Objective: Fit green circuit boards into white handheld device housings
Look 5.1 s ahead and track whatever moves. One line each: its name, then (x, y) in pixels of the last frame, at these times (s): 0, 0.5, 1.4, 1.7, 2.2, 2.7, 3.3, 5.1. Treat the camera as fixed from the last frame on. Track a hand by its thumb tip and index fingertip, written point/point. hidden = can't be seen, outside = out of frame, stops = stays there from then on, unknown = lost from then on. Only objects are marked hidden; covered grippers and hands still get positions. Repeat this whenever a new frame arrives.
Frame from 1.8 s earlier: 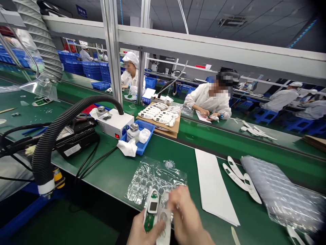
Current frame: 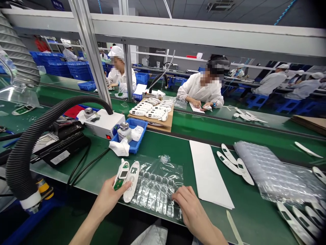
white device body with green circuit board: (121, 176) (99, 194) (144, 190) (145, 194) (143, 197) (106, 217) (39, 234) outside
white front cover with buttons: (131, 182) (115, 195) (157, 195) (158, 200) (156, 202) (123, 212) (54, 223) outside
small clear display lens: hidden (177, 186) (178, 182) (160, 185) (158, 186) (121, 196) (50, 213) (85, 224)
left hand: (134, 180)/(129, 184) (119, 194)/(115, 191) (158, 193)/(154, 195) (162, 196)/(156, 198) (159, 198)/(154, 198) (114, 213)/(119, 208) (25, 226)/(51, 225) (56, 241)/(73, 227)
right hand: (183, 199)/(174, 204) (180, 188)/(177, 192) (179, 180)/(179, 188) (165, 182)/(166, 191) (161, 187)/(166, 191) (118, 208)/(116, 217) (50, 208)/(53, 225) (88, 237)/(78, 242)

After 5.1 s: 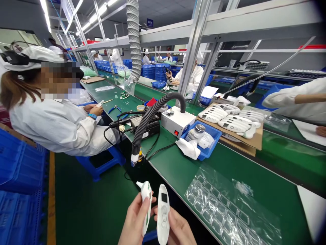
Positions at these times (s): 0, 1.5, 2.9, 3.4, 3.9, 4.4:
white device body with green circuit board: (146, 206) hidden outside outside outside outside
white front cover with buttons: (163, 214) hidden outside outside outside outside
small clear display lens: (164, 197) hidden outside outside hidden hidden
right hand: (169, 210)/(157, 206) outside outside outside outside outside/(286, 224)

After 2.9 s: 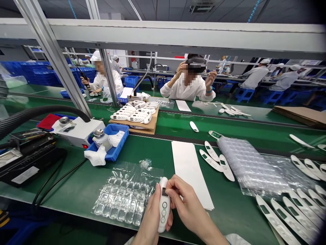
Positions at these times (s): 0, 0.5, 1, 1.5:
white device body with green circuit board: (161, 205) (161, 206) (158, 201) (152, 200)
white front cover with buttons: (164, 208) (163, 209) (161, 203) (155, 201)
left hand: (160, 183)/(171, 206) (158, 184)/(172, 204) (156, 188)/(158, 189) (157, 186)/(162, 199)
right hand: (169, 187)/(169, 197) (168, 187)/(168, 197) (161, 190)/(161, 182) (159, 180)/(153, 178)

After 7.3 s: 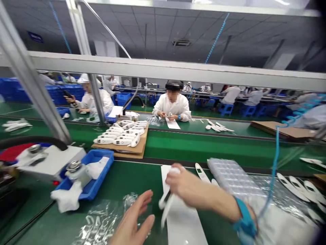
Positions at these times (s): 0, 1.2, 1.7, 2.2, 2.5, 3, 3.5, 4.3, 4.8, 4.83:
white device body with green circuit board: (166, 191) outside outside outside outside outside outside outside hidden hidden
white front cover with buttons: (169, 203) outside outside outside outside outside outside outside outside outside
small clear display lens: hidden hidden hidden hidden (125, 243) outside outside outside outside outside
right hand: (178, 188)/(178, 192) outside (129, 197)/(127, 200) (127, 233)/(128, 241) (124, 238)/outside outside outside outside outside outside

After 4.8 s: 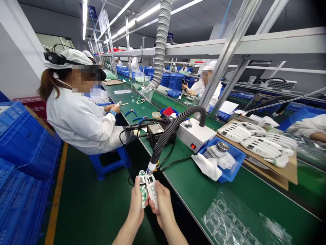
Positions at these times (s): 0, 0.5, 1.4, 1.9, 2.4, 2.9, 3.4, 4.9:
white device body with green circuit board: (143, 189) (147, 185) (158, 218) (166, 210) (166, 210) (167, 209) (172, 222) (189, 221)
white front cover with buttons: (152, 191) (161, 201) (176, 230) (182, 221) (182, 221) (182, 221) (187, 237) (209, 241)
small clear display lens: (151, 180) (159, 189) (175, 211) (181, 201) (181, 202) (181, 203) (186, 217) (210, 221)
white wiping cloth: (207, 166) (207, 166) (207, 166) (206, 165) (224, 153) (202, 180) (186, 207) (232, 163)
left hand: (141, 176)/(147, 187) (145, 173)/(152, 185) (174, 222)/(166, 223) (186, 217)/(176, 224) unknown
right hand: (155, 178)/(150, 189) (165, 188)/(158, 201) (184, 224)/(167, 225) (219, 168)/(218, 169) (231, 141)/(228, 143) (211, 180)/(201, 173) (199, 229)/(192, 226) (264, 181)/(252, 177)

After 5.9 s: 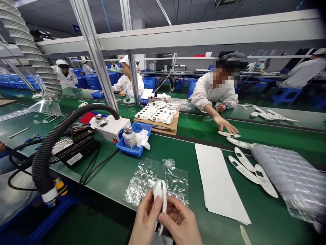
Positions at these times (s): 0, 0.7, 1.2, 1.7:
white device body with green circuit board: (157, 199) (164, 199) (180, 221) hidden
white front cover with buttons: (164, 206) (169, 203) (187, 224) hidden
left hand: (159, 195)/(157, 188) (166, 197)/(161, 191) unknown
right hand: (159, 213)/(157, 198) (165, 213)/(161, 199) (189, 212)/(176, 201) (224, 207)/(212, 195)

